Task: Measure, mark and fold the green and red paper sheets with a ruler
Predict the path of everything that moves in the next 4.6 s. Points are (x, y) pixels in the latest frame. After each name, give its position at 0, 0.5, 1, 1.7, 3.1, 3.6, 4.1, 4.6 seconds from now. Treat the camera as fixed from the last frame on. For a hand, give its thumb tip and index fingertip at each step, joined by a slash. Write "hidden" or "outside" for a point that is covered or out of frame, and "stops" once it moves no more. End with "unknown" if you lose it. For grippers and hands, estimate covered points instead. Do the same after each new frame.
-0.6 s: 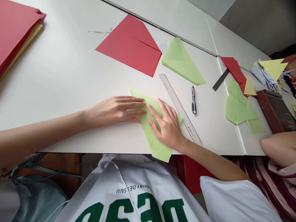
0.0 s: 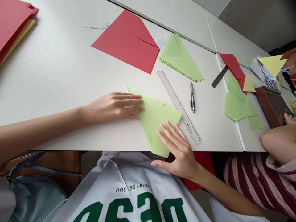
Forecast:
left hand: (137, 116)/(145, 110) (137, 116)/(145, 112) (137, 116)/(145, 112) (145, 130)/(154, 125) (144, 133)/(150, 123) (143, 134)/(150, 123) (146, 117)/(159, 107) (147, 112)/(162, 103)
right hand: (151, 160)/(157, 131) (155, 151)/(155, 134) (168, 148)/(160, 148) (165, 145)/(157, 143) (160, 150)/(154, 145) (148, 137)/(147, 116) stops

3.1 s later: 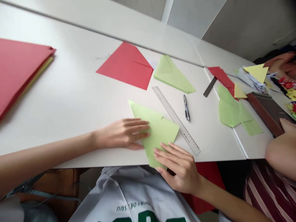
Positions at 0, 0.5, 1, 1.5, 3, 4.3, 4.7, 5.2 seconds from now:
left hand: (144, 146)/(150, 136) (142, 147)/(149, 135) (145, 130)/(156, 120) (146, 126)/(159, 116) (130, 113)/(128, 98) (146, 135)/(156, 117) (142, 126)/(145, 104) (149, 146)/(147, 111)
right hand: (159, 163)/(154, 158) (148, 150)/(146, 129) (148, 148)/(147, 128) (147, 149)/(147, 129) (148, 150)/(147, 129) (148, 149)/(148, 127) (149, 149)/(149, 128) (152, 150)/(150, 129)

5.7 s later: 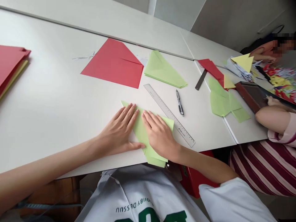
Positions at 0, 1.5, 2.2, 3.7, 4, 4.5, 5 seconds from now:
light green paper sheet: (150, 132) (150, 132) (151, 132) (151, 131) (151, 131) (152, 134) (157, 138)
left hand: (146, 148)/(140, 110) (144, 146)/(140, 109) (144, 146)/(141, 109) (140, 127)/(124, 104) (138, 126)/(122, 101) (133, 119)/(122, 106) (128, 108)/(122, 111)
right hand: (146, 129)/(142, 115) (162, 121)/(151, 110) (181, 127)/(171, 117) (174, 125)/(168, 117) (174, 125)/(170, 117) (150, 116)/(153, 114) (148, 116)/(148, 119)

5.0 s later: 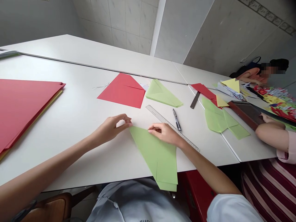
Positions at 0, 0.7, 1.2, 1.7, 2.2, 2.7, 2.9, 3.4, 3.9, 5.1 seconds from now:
light green paper sheet: (157, 152) (152, 145) (151, 143) (152, 144) (146, 131) (134, 129) (133, 134) (133, 134) (133, 134) (125, 144)
left hand: (133, 124)/(128, 127) (134, 126)/(130, 133) (133, 125)/(135, 127) (134, 126)/(135, 127) (137, 115)/(138, 103) (126, 153)/(149, 146) (131, 161)/(148, 149) (142, 151)/(139, 131) (133, 131)/(127, 127) (127, 162)/(116, 161)
right hand: (150, 131)/(149, 134) (145, 166)/(144, 134) (147, 159)/(145, 138) (154, 154)/(148, 143) (166, 120)/(161, 125) (169, 121)/(160, 121) (153, 140)/(146, 131) (138, 170)/(142, 136) unknown

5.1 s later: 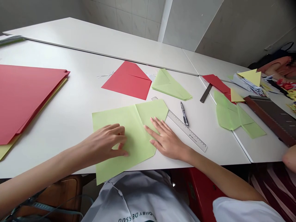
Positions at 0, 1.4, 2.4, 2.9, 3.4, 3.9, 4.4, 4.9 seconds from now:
light green paper sheet: (129, 136) (127, 138) (136, 147) (127, 149) (126, 149) (131, 144) (127, 143) (122, 145)
clear plastic ruler: (179, 123) (179, 123) (179, 123) (179, 123) (181, 133) (198, 158) (165, 148) (171, 141)
black and silver pen: (184, 114) (184, 114) (187, 114) (189, 110) (197, 111) stops
left hand: (130, 153)/(119, 151) (143, 156)/(149, 137) (139, 160)/(149, 136) (139, 155)/(139, 132) (143, 150)/(139, 128) (152, 138)/(140, 132) (140, 130)/(139, 122) (134, 128)/(146, 121)
right hand: (150, 141)/(144, 126) (151, 174)/(149, 149) (185, 125)/(181, 117) (191, 115)/(189, 109) (189, 161)/(189, 143) (204, 177)/(201, 158) (179, 168)/(166, 153) (195, 129)/(191, 120)

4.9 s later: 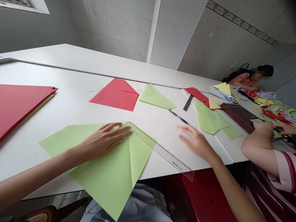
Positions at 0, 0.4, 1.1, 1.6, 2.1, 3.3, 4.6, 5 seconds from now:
light green paper sheet: (107, 157) (109, 158) (110, 149) (112, 142) (119, 138) (119, 138) (105, 146) (104, 144)
black and silver pen: (179, 117) (177, 116) (162, 112) (155, 129) (157, 128) (157, 128) (147, 110) (144, 112)
left hand: (122, 139)/(134, 132) (121, 139)/(133, 131) (136, 148)/(136, 130) (132, 146)/(137, 128) (134, 145)/(137, 127) (131, 145)/(141, 131) (129, 150)/(139, 134) (129, 150)/(138, 132)
right hand: (180, 136)/(176, 128) (177, 116)/(179, 116) (161, 113)/(158, 111) (152, 147)/(153, 136) (154, 147)/(154, 135) (154, 146)/(154, 135) (142, 109)/(137, 112) (134, 114)/(136, 118)

